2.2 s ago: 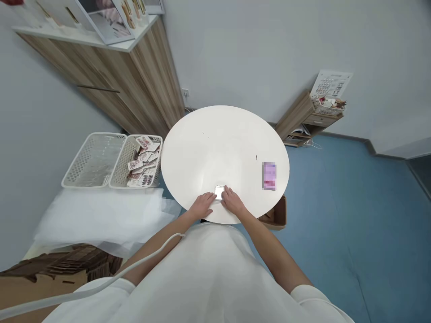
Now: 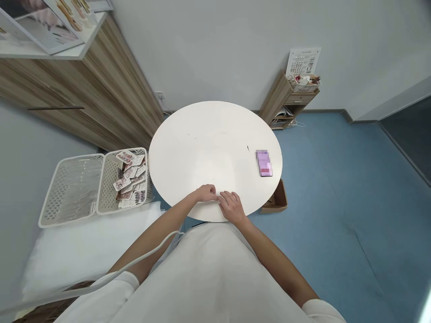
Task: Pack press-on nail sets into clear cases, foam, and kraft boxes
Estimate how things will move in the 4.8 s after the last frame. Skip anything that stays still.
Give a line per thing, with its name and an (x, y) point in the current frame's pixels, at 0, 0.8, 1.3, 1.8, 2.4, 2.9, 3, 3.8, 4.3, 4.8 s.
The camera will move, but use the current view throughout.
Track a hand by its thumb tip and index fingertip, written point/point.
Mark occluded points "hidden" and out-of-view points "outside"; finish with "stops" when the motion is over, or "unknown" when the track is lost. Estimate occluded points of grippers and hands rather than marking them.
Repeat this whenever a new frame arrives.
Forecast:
white foam wrapping sheet: (218, 192) (215, 186) (216, 187) (217, 188) (219, 193) (216, 185) (216, 184) (220, 182) (216, 178) (212, 180)
left hand: (217, 200)/(214, 196) (212, 185)/(213, 184) (212, 183)/(212, 183) (217, 192)/(215, 184) (218, 200)/(216, 192) (205, 186)/(201, 189) (204, 185)/(201, 189) (221, 202)/(226, 190) (223, 198)/(224, 187) (209, 203)/(205, 194)
right hand: (223, 203)/(217, 198) (219, 185)/(217, 182) (224, 182)/(221, 183) (222, 198)/(219, 188) (224, 198)/(224, 194) (226, 182)/(226, 185) (228, 182)/(227, 183) (233, 183)/(237, 181) (224, 185)/(223, 182) (221, 193)/(220, 181)

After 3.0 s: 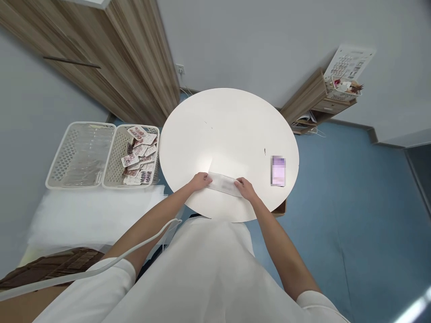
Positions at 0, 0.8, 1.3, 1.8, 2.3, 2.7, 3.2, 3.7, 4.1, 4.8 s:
white foam wrapping sheet: (224, 181) (229, 179) (226, 174) (221, 175) (218, 176) (223, 172) (223, 174) (224, 173) (219, 192) (220, 187)
left hand: (213, 181)/(208, 183) (225, 201)/(233, 190) (229, 199)/(233, 188) (214, 200)/(211, 189) (212, 184)/(208, 179) (221, 186)/(222, 184) (219, 192)/(223, 187) (225, 188)/(230, 180) (217, 206)/(222, 197) (214, 188)/(211, 186)
right hand: (237, 182)/(236, 183) (242, 186)/(246, 183) (233, 185)/(232, 181) (228, 192)/(229, 180) (226, 191)/(224, 179) (225, 190)/(221, 179) (226, 181)/(227, 173) (225, 194)/(223, 175) (223, 206)/(217, 194) (225, 185)/(227, 181)

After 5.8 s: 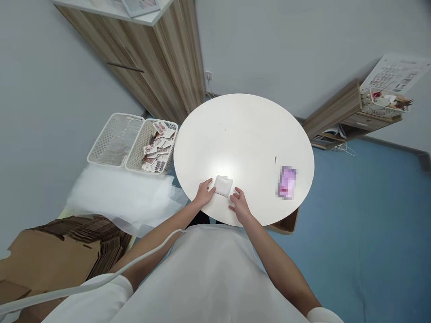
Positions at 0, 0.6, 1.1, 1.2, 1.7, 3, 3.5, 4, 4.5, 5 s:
white foam wrapping sheet: (223, 187) (200, 168) (186, 148) stops
kraft cardboard mailer box: (47, 267) (47, 267) (47, 267) (47, 267) (47, 267) (55, 271) (63, 266) (63, 264) (46, 273) (82, 255)
left hand: (215, 188)/(211, 179) (196, 178)/(195, 168) (181, 162)/(180, 150) (181, 162)/(180, 150) (181, 165)/(177, 151) (78, 275)/(74, 267) (76, 284)/(88, 278) (64, 287)/(77, 284) (63, 298)/(76, 291) (44, 289)/(31, 278)
right hand: (231, 195)/(235, 188) (203, 174)/(208, 169) (186, 158)/(192, 151) (186, 158)/(192, 151) (185, 160)/(194, 151) (84, 255)/(82, 250) (87, 242)/(79, 240) (97, 280)/(100, 271) (63, 265)/(78, 239) (106, 237)/(96, 224)

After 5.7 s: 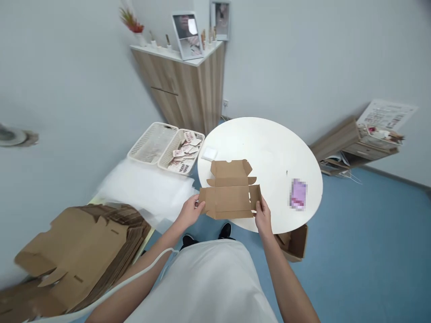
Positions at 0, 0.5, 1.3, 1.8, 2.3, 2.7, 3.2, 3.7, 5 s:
kraft cardboard mailer box: (230, 191) (250, 194) (247, 184) (251, 180) (251, 171) (248, 179) (240, 190) (237, 192) (233, 190)
left hand: (204, 203)/(206, 198) (223, 195)/(224, 192) (227, 204)/(233, 200) (230, 193)/(236, 196) (239, 189)/(247, 168) (237, 195)/(246, 175) (223, 205)/(229, 184) (217, 193)/(219, 189) (219, 204)/(218, 181)
right hand: (258, 201)/(258, 193) (274, 212)/(270, 210) (268, 202)/(276, 197) (269, 178)/(271, 177) (269, 178)/(267, 177) (264, 184)/(267, 180) (241, 215)/(245, 192) (238, 214)/(245, 192) (233, 216)/(240, 189)

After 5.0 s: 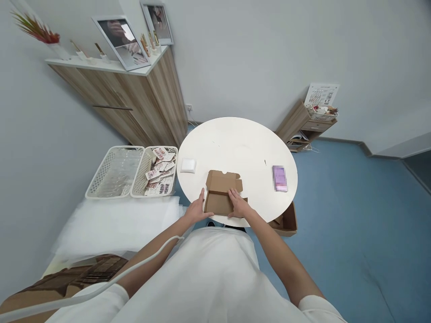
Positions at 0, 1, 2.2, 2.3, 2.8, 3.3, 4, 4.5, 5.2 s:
white foam wrapping sheet: (188, 165) (188, 165) (188, 165) (188, 165) (188, 165) (190, 167) (199, 180) (225, 183) (232, 195)
kraft cardboard mailer box: (222, 194) (236, 194) (234, 181) (234, 181) (238, 177) stops
left hand: (212, 213)/(205, 190) (229, 216)/(224, 189) unknown
right hand: (229, 220)/(228, 190) (249, 201)/(250, 200) (245, 198)/(251, 186) (245, 198)/(252, 186) (226, 185)/(230, 173) (194, 168)/(198, 166) (203, 180)/(204, 177) (231, 183)/(232, 182) (242, 195)/(239, 189)

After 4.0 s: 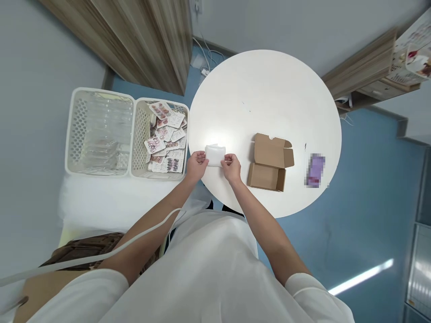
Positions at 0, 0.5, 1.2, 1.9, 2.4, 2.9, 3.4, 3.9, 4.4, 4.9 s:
white foam wrapping sheet: (215, 155) (248, 166) (249, 173) (241, 174) (241, 174) (241, 174) hidden hidden hidden hidden
kraft cardboard mailer box: (269, 164) (269, 164) (269, 164) (267, 163) (269, 167) (263, 186) (255, 191) (255, 188) (257, 186) (269, 177)
left hand: (209, 160)/(205, 154) (248, 175)/(244, 168) (257, 181)/(256, 170) (250, 146)/(248, 149) (256, 157)/(256, 156) (249, 174)/(249, 174) (247, 197)/(239, 181) (246, 200)/(245, 185) (244, 204)/(244, 182) (254, 179)/(254, 164)
right hand: (223, 162)/(225, 158) (263, 179)/(263, 176) (268, 187)/(266, 179) (303, 156)/(286, 157) (310, 164)/(288, 158) (302, 186)/(280, 183) (271, 206)/(272, 193) (267, 206)/(270, 192) (270, 209)/(275, 190) (298, 180)/(286, 187)

